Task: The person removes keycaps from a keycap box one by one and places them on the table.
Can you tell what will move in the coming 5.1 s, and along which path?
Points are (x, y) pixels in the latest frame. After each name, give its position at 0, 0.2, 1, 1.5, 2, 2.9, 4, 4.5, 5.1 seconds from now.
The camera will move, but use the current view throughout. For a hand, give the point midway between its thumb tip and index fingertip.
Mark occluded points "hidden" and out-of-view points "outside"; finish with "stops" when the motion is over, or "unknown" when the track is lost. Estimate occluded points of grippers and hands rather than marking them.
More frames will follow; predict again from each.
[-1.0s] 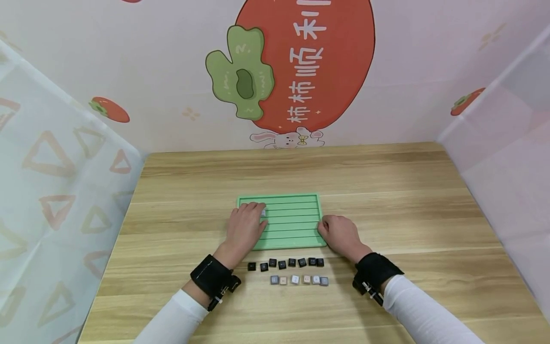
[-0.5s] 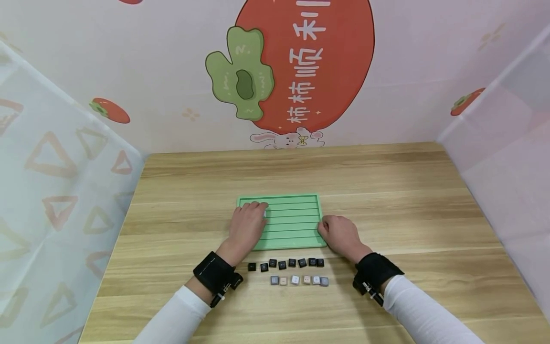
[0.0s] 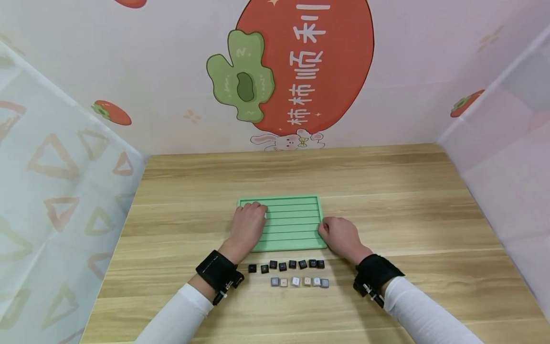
white keycap: (266, 215) (266, 216) (266, 216) (266, 217) (267, 219) (266, 225) (266, 233) (267, 236) (268, 240)
left hand: (262, 216) (262, 216) (262, 217) (263, 219) (264, 221) (264, 227) (265, 234) (265, 237) (267, 242)

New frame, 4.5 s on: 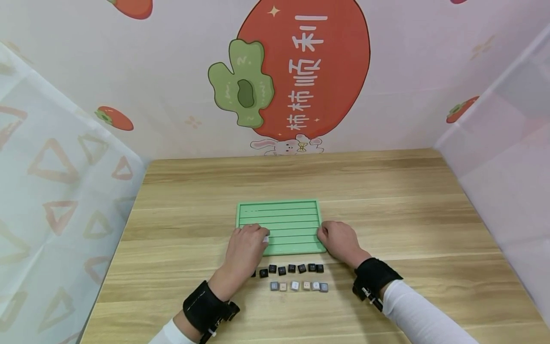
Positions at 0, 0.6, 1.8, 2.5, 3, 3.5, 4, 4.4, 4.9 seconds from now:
white keycap: (266, 239) (267, 244) (267, 254) (265, 262) (264, 268) (262, 273) (261, 278) stops
left hand: (265, 240) (266, 245) (265, 256) (264, 264) (263, 270) (261, 276) (259, 280) (259, 286) (259, 284)

